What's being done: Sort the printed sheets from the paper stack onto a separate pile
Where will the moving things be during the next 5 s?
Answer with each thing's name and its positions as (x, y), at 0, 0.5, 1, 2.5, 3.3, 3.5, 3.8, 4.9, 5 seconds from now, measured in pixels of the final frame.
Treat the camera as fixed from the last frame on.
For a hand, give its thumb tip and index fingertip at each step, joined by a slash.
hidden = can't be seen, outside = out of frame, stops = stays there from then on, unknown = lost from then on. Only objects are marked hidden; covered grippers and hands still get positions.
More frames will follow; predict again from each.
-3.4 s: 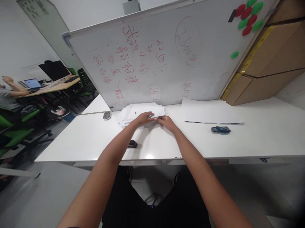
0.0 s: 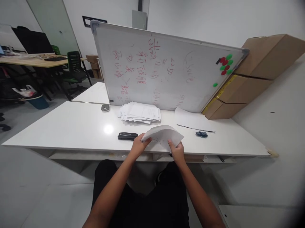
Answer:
printed paper sheets with black marks: (161, 136) (160, 138) (160, 140) (155, 151) (148, 152) (149, 151) stops
left hand: (151, 137)/(151, 135) (150, 139)/(147, 134) (149, 138)/(147, 136) (131, 132)/(131, 134) (135, 127)/(133, 132) (142, 121)/(137, 129) (144, 126)/(139, 132) (138, 132)/(134, 136) (137, 133)/(132, 137)
right hand: (169, 140)/(170, 138) (170, 144)/(170, 141) (169, 143)/(168, 141) (166, 154)/(165, 154) (159, 153)/(158, 152) (161, 152)/(160, 148) (161, 151)/(161, 149) (161, 149)/(159, 148) (161, 149)/(159, 147)

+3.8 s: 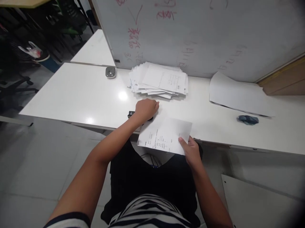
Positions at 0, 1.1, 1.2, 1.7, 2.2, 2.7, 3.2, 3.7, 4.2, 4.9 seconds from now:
printed paper sheets with black marks: (165, 134) (162, 135) (164, 135) (226, 100) (205, 92) (216, 104) (208, 103) (205, 103) (205, 104) hidden
large blank white paper: (238, 97) (238, 97) (238, 97) (238, 97) (244, 95) (264, 94) (251, 104) (255, 109) (254, 111) hidden
left hand: (161, 104)/(152, 112) (152, 114)/(146, 117) (150, 114)/(143, 117) (149, 112)/(142, 116) stops
right hand: (180, 139)/(179, 133) (180, 137)/(177, 132) (182, 137)/(178, 132) (244, 106)/(239, 106) (215, 96)/(214, 96) (233, 99)/(235, 97) (217, 101)/(221, 100) (216, 105)/(219, 103) (217, 107)/(220, 104) unknown

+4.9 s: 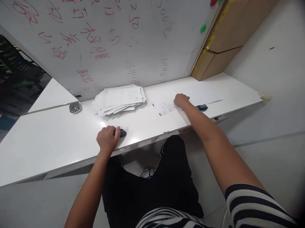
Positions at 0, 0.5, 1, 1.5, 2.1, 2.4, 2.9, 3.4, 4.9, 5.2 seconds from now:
printed paper sheets with black marks: hidden hidden (168, 85) (160, 91) (165, 91) (163, 89) (163, 92) stops
paper sheets with printed table: (123, 96) (123, 96) (123, 96) (123, 96) (123, 96) (123, 96) (122, 97) (122, 97) (152, 150) (151, 129)
black stapler: (116, 133) (116, 132) (116, 134) (116, 133) (117, 133) (115, 134) (115, 137) (113, 137) (108, 135) (108, 135)
left hand: (118, 128)/(115, 134) (117, 128)/(114, 134) (117, 128)/(115, 134) (118, 129)/(116, 134) (118, 129)/(115, 134) (118, 129)/(116, 134) (118, 129)/(117, 134) (118, 129)/(117, 134) (133, 154)/(137, 157) (130, 145)/(128, 139)

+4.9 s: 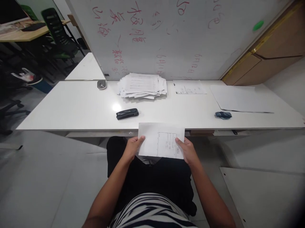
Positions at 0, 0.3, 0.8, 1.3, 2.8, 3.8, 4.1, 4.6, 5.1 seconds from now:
paper sheets with printed table: (161, 140) (167, 120) (160, 109) (163, 129) (150, 130) (177, 124) (189, 100) (190, 85) (190, 87)
left hand: (144, 137)/(145, 141) (146, 127)/(144, 121) (147, 119)/(143, 113) (133, 116)/(130, 107) (140, 105)/(135, 112) (134, 119)/(130, 114) stops
right hand: (176, 139)/(174, 136) (181, 125)/(181, 120) (168, 115)/(169, 112) (177, 130)/(177, 127) (166, 128)/(167, 125) (194, 124)/(195, 123) (207, 100)/(209, 99) (203, 80)/(203, 78) (186, 83)/(191, 78)

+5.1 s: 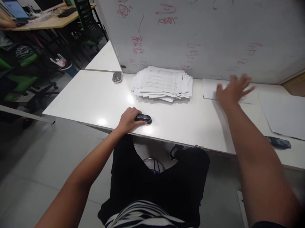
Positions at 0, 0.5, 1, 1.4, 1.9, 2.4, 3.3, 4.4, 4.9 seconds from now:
white paper sheets with printed text: (163, 81) (163, 81) (160, 80) (161, 81) (160, 82) (159, 80) (163, 80) (163, 83) (173, 93)
left hand: (146, 122)/(141, 115) (145, 121)/(141, 115) (145, 121)/(141, 115) (145, 121)/(141, 115) (145, 121)/(141, 115) (145, 121)/(141, 115) (145, 120)/(140, 114) (146, 120)/(140, 114) (141, 120)/(129, 105)
right hand: (221, 84)/(232, 78) (200, 83)/(202, 75) (171, 94)/(170, 89) (175, 93)/(169, 89) (177, 93)/(169, 93) (176, 93)/(173, 92) (174, 93)/(171, 89) (181, 91)/(176, 88) (214, 104)/(212, 100)

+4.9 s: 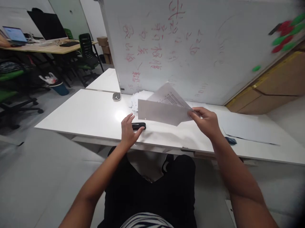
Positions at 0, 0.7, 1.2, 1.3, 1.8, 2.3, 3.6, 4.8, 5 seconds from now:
white paper sheets with printed text: (165, 108) (179, 125) (163, 122) (164, 123) (167, 121) (166, 122) (172, 128) (154, 143) (155, 142)
left hand: (143, 127)/(135, 115) (160, 128)/(159, 126) (155, 133)/(151, 131) (158, 135)/(154, 132) (157, 125)/(155, 127) (157, 129)/(154, 129) (143, 127)/(139, 121) (141, 130)/(141, 123) (145, 115)/(143, 117)
right hand: (189, 113)/(188, 111) (203, 127)/(200, 122) (177, 126)/(184, 115) (175, 127)/(178, 116) (181, 124)/(181, 123) (181, 124)/(182, 124) (185, 134)/(184, 132) (168, 149)/(167, 144) (169, 148)/(167, 144)

